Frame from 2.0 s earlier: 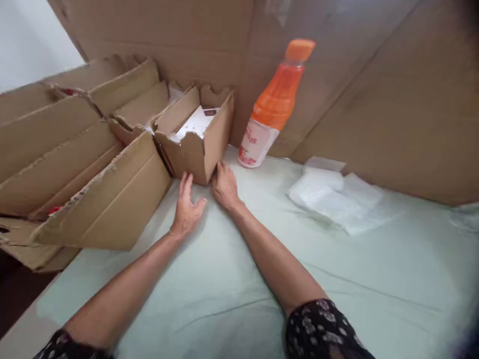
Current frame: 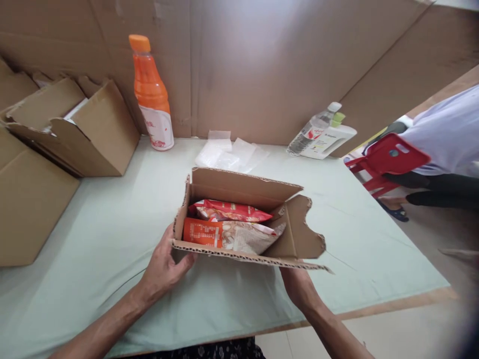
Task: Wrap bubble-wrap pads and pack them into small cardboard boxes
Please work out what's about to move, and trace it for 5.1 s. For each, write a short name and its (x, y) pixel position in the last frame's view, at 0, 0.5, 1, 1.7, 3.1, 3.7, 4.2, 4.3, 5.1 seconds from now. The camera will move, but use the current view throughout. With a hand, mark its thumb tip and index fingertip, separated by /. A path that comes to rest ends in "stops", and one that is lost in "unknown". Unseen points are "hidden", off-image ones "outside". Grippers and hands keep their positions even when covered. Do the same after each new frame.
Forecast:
small cardboard box with red snack packets: (243, 221) (159, 174) (163, 173) (185, 162) (189, 147) stops
long bubble-wrap strip: (219, 159) (219, 159) (254, 183) (278, 215) (208, 242) (202, 239) (208, 264) (206, 271) (195, 236)
left hand: (193, 246)/(186, 225) (155, 209)/(138, 201) (157, 208)/(140, 200) (163, 190)/(153, 183) (183, 234)/(186, 228) (152, 224)/(143, 198) (177, 199)/(188, 184) (183, 209)/(196, 193) (183, 279)/(183, 250)
right hand: (273, 248)/(258, 230) (222, 181)/(223, 165) (283, 207)/(275, 205) (210, 194)/(212, 181) (205, 224)/(197, 222) (217, 227)/(214, 215) (231, 311)/(220, 297) (226, 318)/(215, 308) (224, 273)/(217, 258)

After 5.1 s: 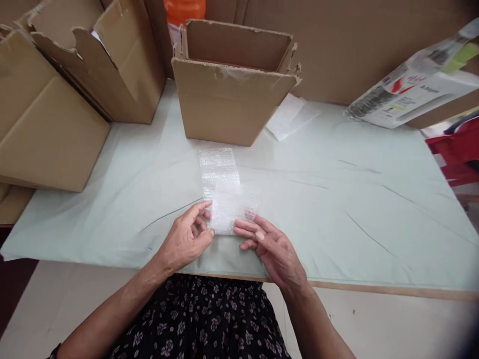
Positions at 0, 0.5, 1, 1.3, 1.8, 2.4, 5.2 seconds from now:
small cardboard box with red snack packets: (232, 86) (232, 86) (232, 86) (232, 86) (232, 86) (232, 86) (227, 142)
long bubble-wrap strip: (222, 194) (220, 195) (213, 205) (211, 202) (211, 212) (208, 224) (103, 126)
left hand: (213, 228)/(212, 204) (208, 223)/(206, 198) (205, 228)/(210, 213) (200, 225)/(200, 207) (200, 222)/(201, 207) (207, 232)/(198, 203) (187, 213)/(167, 179)
right hand: (255, 229)/(246, 216) (240, 239)/(234, 220) (242, 236)/(236, 227) (225, 232)/(219, 225) (224, 237)/(220, 223) (226, 233)/(227, 211) (254, 172)/(257, 174)

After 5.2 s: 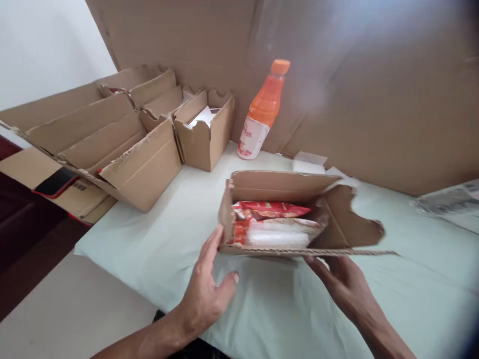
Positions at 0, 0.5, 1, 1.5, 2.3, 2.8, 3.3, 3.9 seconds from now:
small cardboard box with red snack packets: (288, 219) (172, 175) (170, 169) (170, 173) (169, 165) stops
long bubble-wrap strip: (277, 236) (277, 236) (277, 236) (277, 236) (277, 236) (193, 189) (236, 191) (291, 194)
left hand: (230, 273)/(219, 231) (172, 244)/(159, 223) (176, 239)/(162, 224) (177, 238)/(161, 217) (213, 219)/(221, 212) stops
right hand: (306, 253)/(306, 253) (209, 208)/(207, 190) (200, 209)/(201, 187) (198, 210)/(200, 186) (219, 191)/(211, 188) (188, 170)/(181, 174) unknown

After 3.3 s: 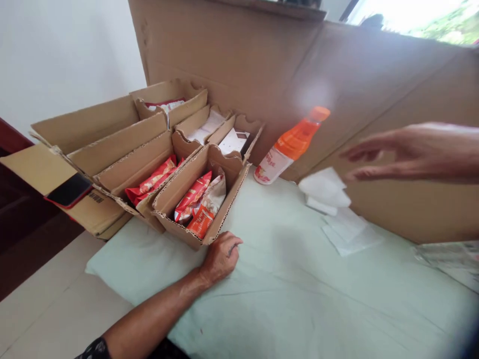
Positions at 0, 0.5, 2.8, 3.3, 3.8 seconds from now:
long bubble-wrap strip: (257, 219) (310, 229) stops
flat bubble-wrap sheet: (207, 127) (207, 127) (310, 153) (289, 209) (290, 211)

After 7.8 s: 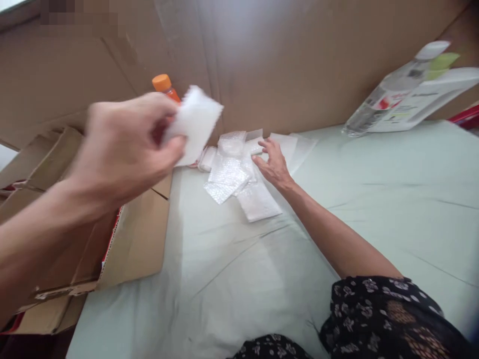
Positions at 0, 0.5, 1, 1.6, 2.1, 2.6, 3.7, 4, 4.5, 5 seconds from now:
small cardboard box with red snack packets: (123, 234) (123, 234) (123, 234) (123, 234) (123, 234) (115, 233) (242, 205) (239, 190) stops
long bubble-wrap strip: (257, 199) (257, 197) (267, 145) (251, 145) (256, 146) (256, 146) (256, 146) (256, 146) (300, 127) (307, 190)
flat bubble-wrap sheet: (225, 182) (229, 177) (226, 171) (219, 174) (217, 172) (217, 172) hidden hidden hidden hidden
folded bubble-wrap pad: (195, 123) (228, 154) (228, 154) (228, 154) (228, 154) (228, 154) hidden hidden hidden hidden
left hand: (174, 138)/(170, 123) (232, 193)/(237, 181) (222, 184)/(226, 173) (230, 189)/(227, 181) (227, 244)/(227, 224) (122, 282)/(127, 255) (221, 248)/(209, 231) (222, 225)/(212, 218) (220, 225)/(212, 220) (221, 227)/(207, 213)
right hand: (251, 155)/(255, 142) (264, 219)/(254, 209) (280, 106)/(282, 117) (232, 177)/(232, 161) (233, 175)/(235, 158) (229, 217)/(225, 203) (297, 235)/(280, 215) (299, 180)/(288, 173) (335, 118)/(332, 111) (335, 238)/(326, 215)

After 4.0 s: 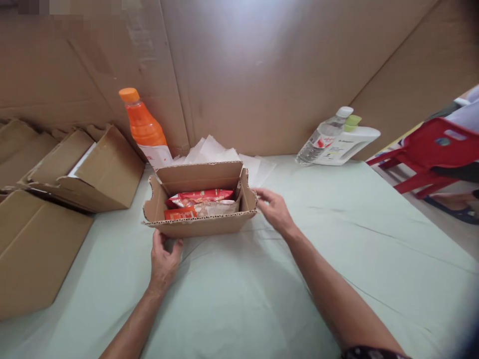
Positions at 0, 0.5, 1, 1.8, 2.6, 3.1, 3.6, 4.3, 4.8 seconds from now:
small cardboard box with red snack packets: (201, 201) (200, 200) (196, 202) (197, 199) (197, 199) (207, 180) stops
long bubble-wrap strip: (234, 158) (262, 149) (264, 205) (263, 210) (234, 307) (225, 326) (226, 335) (217, 326) (218, 324)
left hand: (179, 237)/(170, 229) (177, 236)/(170, 231) (177, 239)/(166, 223) (175, 278)/(165, 256) outside/(193, 332) (187, 217)/(175, 191) outside/(217, 343) outside outside
right hand: (252, 196)/(245, 190) (277, 148)/(276, 141) (274, 250)/(269, 229) (278, 228)/(276, 225) (244, 252)/(243, 231) (228, 206)/(233, 196) (254, 240)/(254, 233) (272, 345)/(243, 320) outside

